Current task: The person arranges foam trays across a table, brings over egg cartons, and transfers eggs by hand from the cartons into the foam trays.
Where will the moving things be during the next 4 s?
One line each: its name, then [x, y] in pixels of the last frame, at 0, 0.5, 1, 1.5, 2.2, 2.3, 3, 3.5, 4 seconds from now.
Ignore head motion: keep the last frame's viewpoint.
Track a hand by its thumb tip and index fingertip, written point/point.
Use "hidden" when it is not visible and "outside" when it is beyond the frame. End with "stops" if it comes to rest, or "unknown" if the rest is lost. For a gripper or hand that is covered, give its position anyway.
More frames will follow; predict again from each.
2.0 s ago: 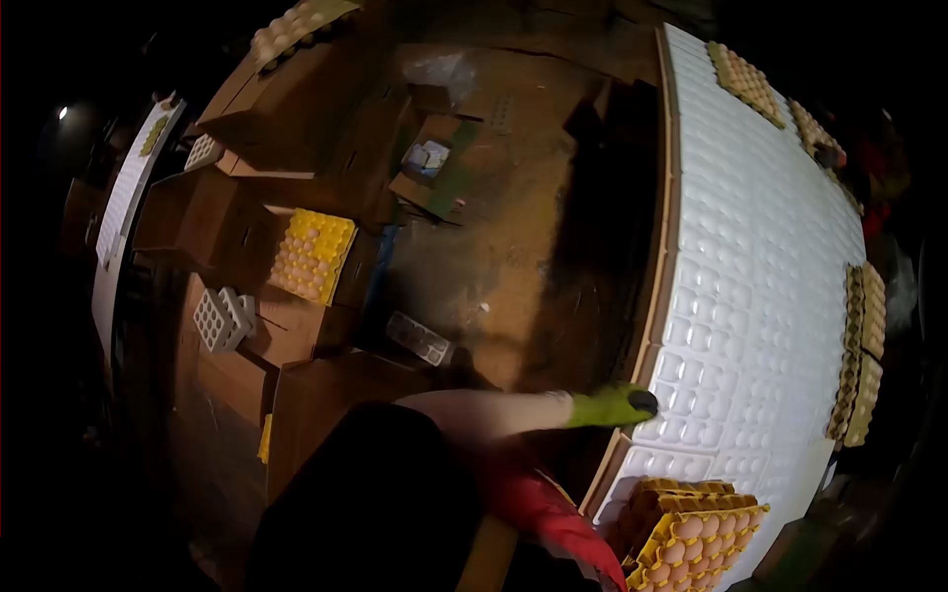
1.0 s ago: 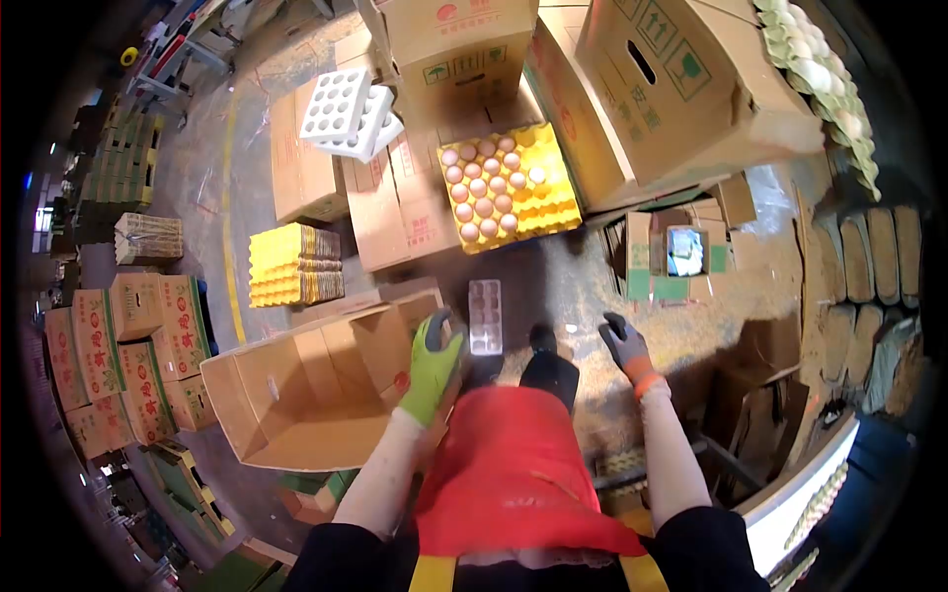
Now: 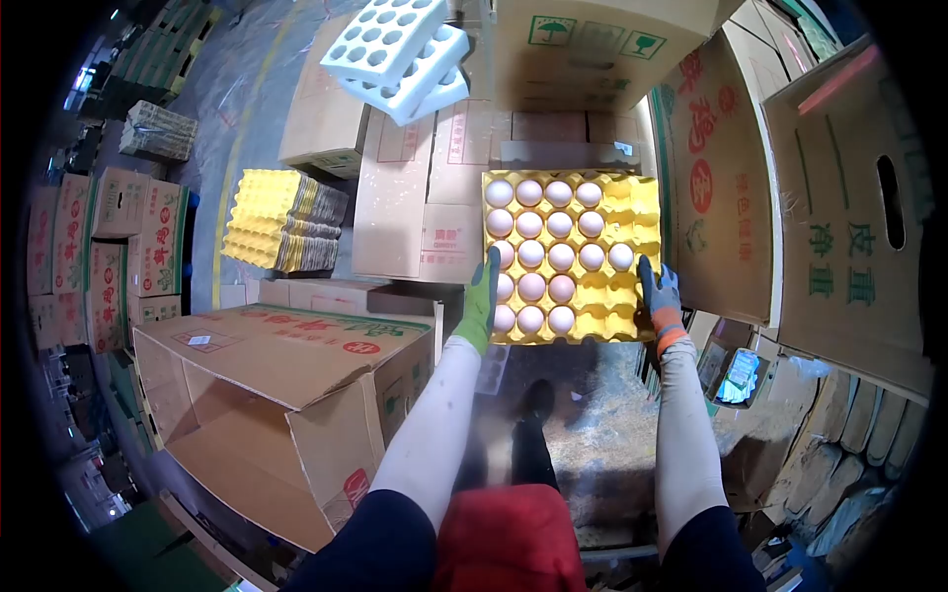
partly filled yellow egg tray stack: [570, 256] [568, 254] [564, 426] outside outside outside outside stops
large open cardboard box: [279, 414] [279, 414] [279, 414] [279, 414] [279, 414] [279, 414] [279, 414] [258, 410] [252, 473]
left hand: [498, 252]/[501, 259] [502, 249]/[499, 247] [458, 499]/[414, 425] unknown
right hand: [643, 264]/[660, 261] [662, 252]/[640, 247] [671, 349]/[637, 331] outside outside outside outside [370, 434]/[331, 415] [219, 519]/[199, 499]

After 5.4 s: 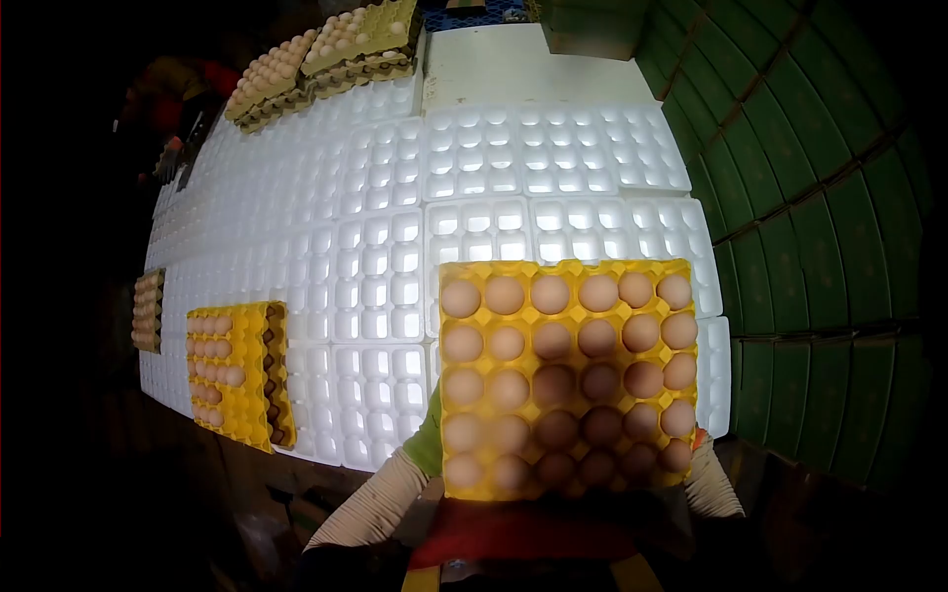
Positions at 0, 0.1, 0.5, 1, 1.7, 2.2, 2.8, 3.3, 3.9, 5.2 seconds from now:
full yellow egg tray stack: [567, 377] [563, 379] [432, 358] [391, 356] [396, 366] stops
white foam tray: [713, 376] [713, 376] [713, 376] [713, 376] [721, 384] [501, 28] [458, 76] [457, 87] stops
white foam tray: [670, 244] [670, 244] [670, 244] [670, 244] [670, 244] [670, 244] [670, 244] [670, 244] [687, 266] [453, 43]
left hand: [456, 360]/[483, 353] [451, 362]/[476, 355] [363, 385]/[378, 375] [311, 384]/[319, 370] [257, 359]/[246, 325] [320, 354]/[288, 301] [326, 337]/[291, 303] [313, 349]/[288, 314] [327, 343]/[301, 297] [326, 340]/[300, 301]
right hand: [675, 363]/[664, 352] [671, 366]/[660, 354] [551, 373]/[550, 358] [563, 375]/[562, 360] [748, 468]/[753, 447] [521, 67]/[522, 55] [457, 100]/[461, 98] [619, 159]/[621, 142] [733, 282]/[752, 279] [476, 55]/[484, 38]

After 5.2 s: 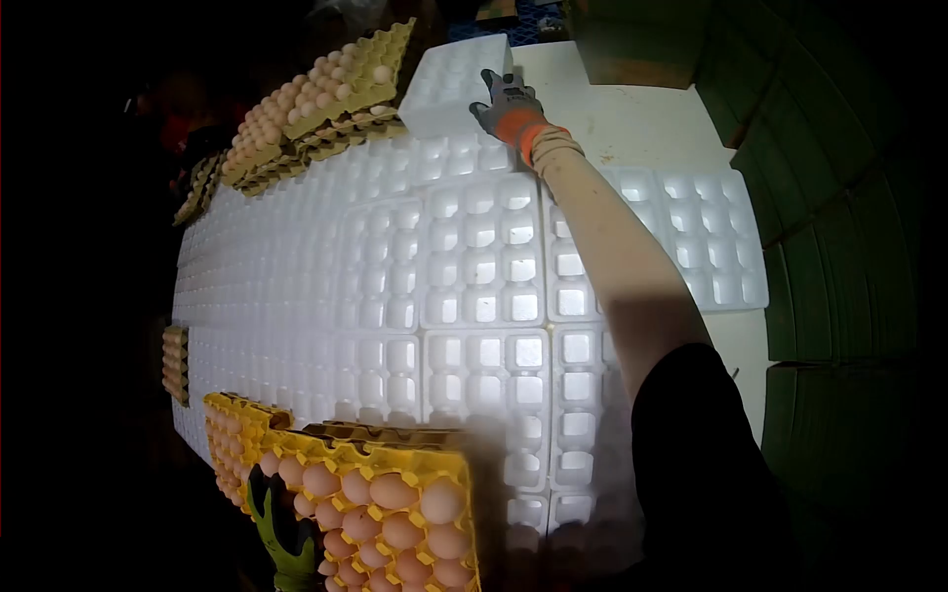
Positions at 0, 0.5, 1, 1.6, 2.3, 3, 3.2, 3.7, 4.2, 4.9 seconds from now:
white foam tray: [709, 240] [707, 241] [684, 120] [562, 119] [560, 128] [560, 128] [560, 128] hidden hidden hidden
left hand: [308, 517]/[280, 475] [300, 520]/[276, 481] [300, 519]/[273, 479] [303, 515]/[280, 475] [275, 526]/[259, 495] [283, 586]/[269, 571] [284, 560]/[279, 543] [262, 562]/[260, 553] [256, 561]/[249, 557] [169, 454]/[162, 446]
right hand: [481, 110]/[492, 80] [715, 320]/[714, 246] [724, 198]/[726, 167] [551, 180]/[563, 159] [685, 384]/[690, 350] [675, 503]/[705, 474] [567, 574]/[577, 529] outside [142, 511]/[122, 493] [173, 412]/[172, 396]

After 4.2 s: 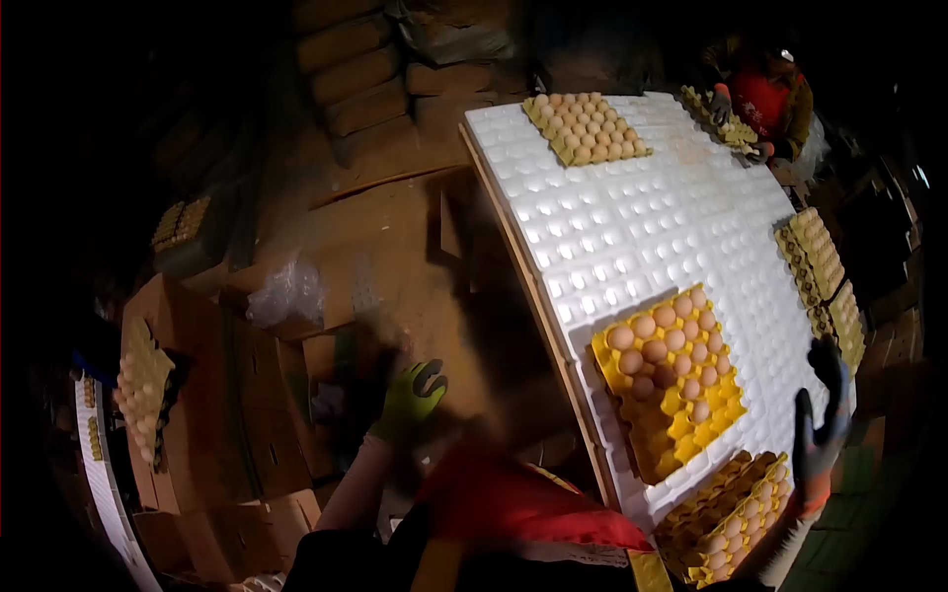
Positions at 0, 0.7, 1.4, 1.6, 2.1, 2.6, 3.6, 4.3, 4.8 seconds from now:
olive pulp egg carton: [585, 129] [583, 130] [587, 152] [587, 152] [610, 191] [607, 195] stops
handful of brown eggs: hidden hidden hidden hidden [568, 155] [568, 155] [555, 133] [579, 137] [607, 147]
handful of brown eggs: hidden hidden hidden hidden [575, 137] [575, 137] [559, 149] [607, 155] [615, 166]
left hand: [444, 388]/[443, 373] [502, 144]/[513, 130] [565, 105]/[559, 105] [570, 103]/[562, 105] [589, 140]/[587, 138] [564, 135]/[572, 127] [538, 132]/[554, 124] [573, 139]/[589, 135] [593, 152]/[604, 150]
right hand: [807, 398]/[830, 351] [581, 158]/[597, 152] [609, 144]/[616, 161] [607, 147]/[616, 165] [630, 217]/[631, 228] [635, 255]/[642, 264] [551, 163]/[569, 153] [603, 153]/[614, 157] [597, 168]/[609, 165]

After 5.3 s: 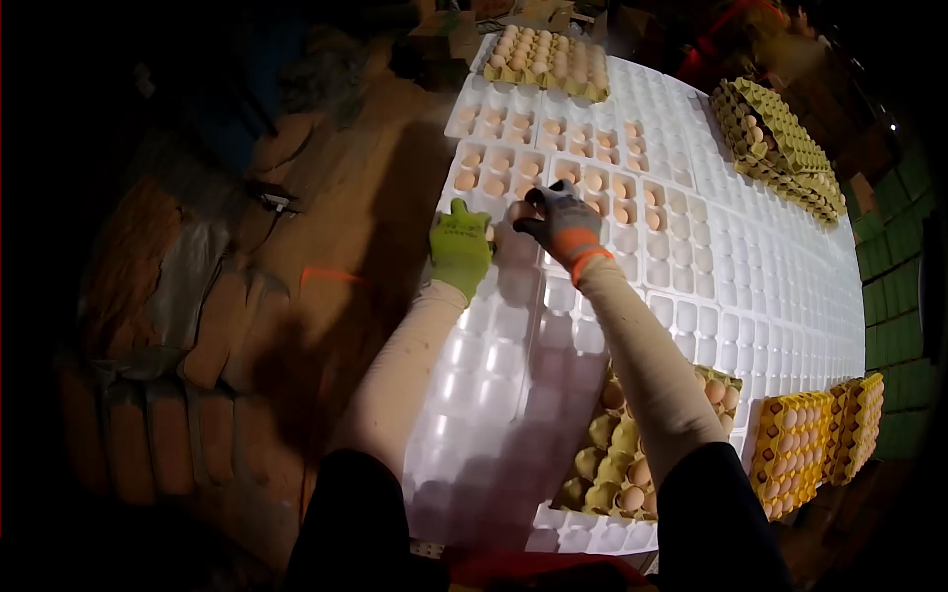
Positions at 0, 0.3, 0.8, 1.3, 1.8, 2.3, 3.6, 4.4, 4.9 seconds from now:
handful of brown eggs: [480, 231] [460, 202] [463, 220] stops
handful of brown eggs: [526, 212] [505, 189] [504, 233] stops
handful of brown eggs: hidden hidden hidden [631, 400] [642, 404] [633, 354] [564, 242] stops
handful of brown eggs: hidden hidden hidden [678, 431] [664, 429] [671, 401] [613, 256] stops
handful of brown eggs: hidden hidden hidden [656, 374] [656, 374] [656, 374] [656, 374] [684, 369] [691, 405]
handful of brown eggs: hidden hidden hidden [707, 390] [707, 390] [707, 390] hidden [777, 403] [735, 395]
left hand: [486, 242]/[480, 217] [469, 201]/[471, 180] [460, 228]/[433, 199] [612, 403]/[637, 379] [640, 423]/[656, 397] [638, 380]/[650, 346] [656, 364]/[676, 332] [722, 383]/[720, 358] [691, 419]/[697, 401]
right hand: [523, 232]/[535, 210] [493, 197]/[498, 181] [544, 236]/[537, 220] [687, 454]/[689, 435] [665, 463]/[674, 440] [674, 426]/[675, 407] [683, 378]/[688, 347] [777, 409]/[778, 385] [737, 413]/[740, 386]

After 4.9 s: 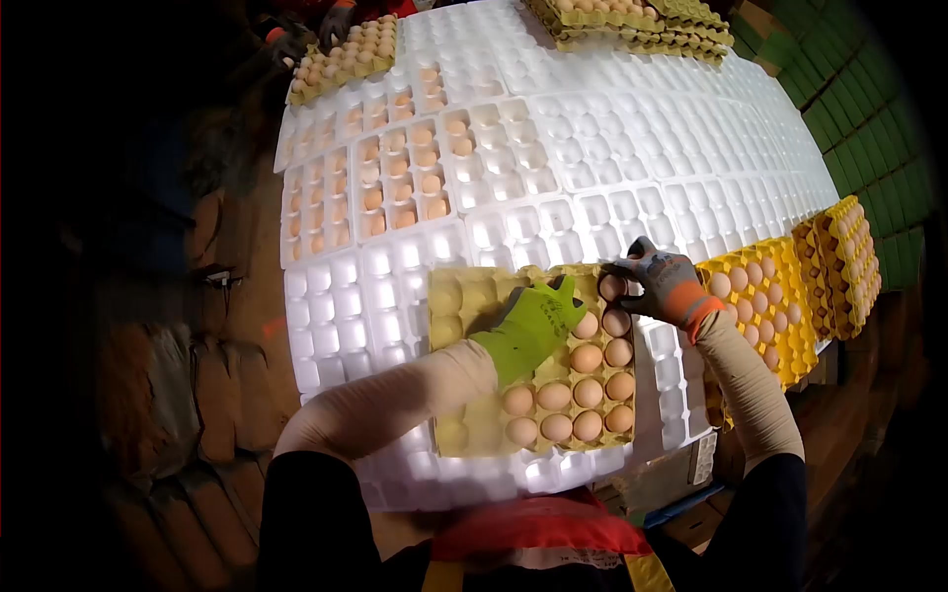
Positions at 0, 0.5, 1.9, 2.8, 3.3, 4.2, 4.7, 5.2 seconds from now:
handful of brown eggs: [570, 311] [464, 157] [472, 185] stops
handful of brown eggs: [618, 283] [509, 151] [533, 171] stops
handful of brown eggs: hidden [566, 309] [586, 325] [571, 280] [493, 227] [504, 229] stops
handful of brown eggs: hidden [617, 329] [659, 328] [633, 374] [604, 241] [419, 242] [432, 252] [432, 252]
left hand: [557, 329]/[560, 307] [478, 169]/[459, 149] [596, 330]/[600, 312] [564, 295]/[555, 264] [503, 228]/[508, 209] [325, 242]/[331, 225] [512, 409]/[523, 388] [528, 449]/[529, 420]
right hand: [619, 304]/[612, 271] [504, 163]/[515, 148] [661, 340]/[660, 301] [629, 401]/[633, 372] [604, 262]/[612, 231] [424, 251]/[411, 225] [575, 407]/[572, 376] [603, 417]/[600, 388]

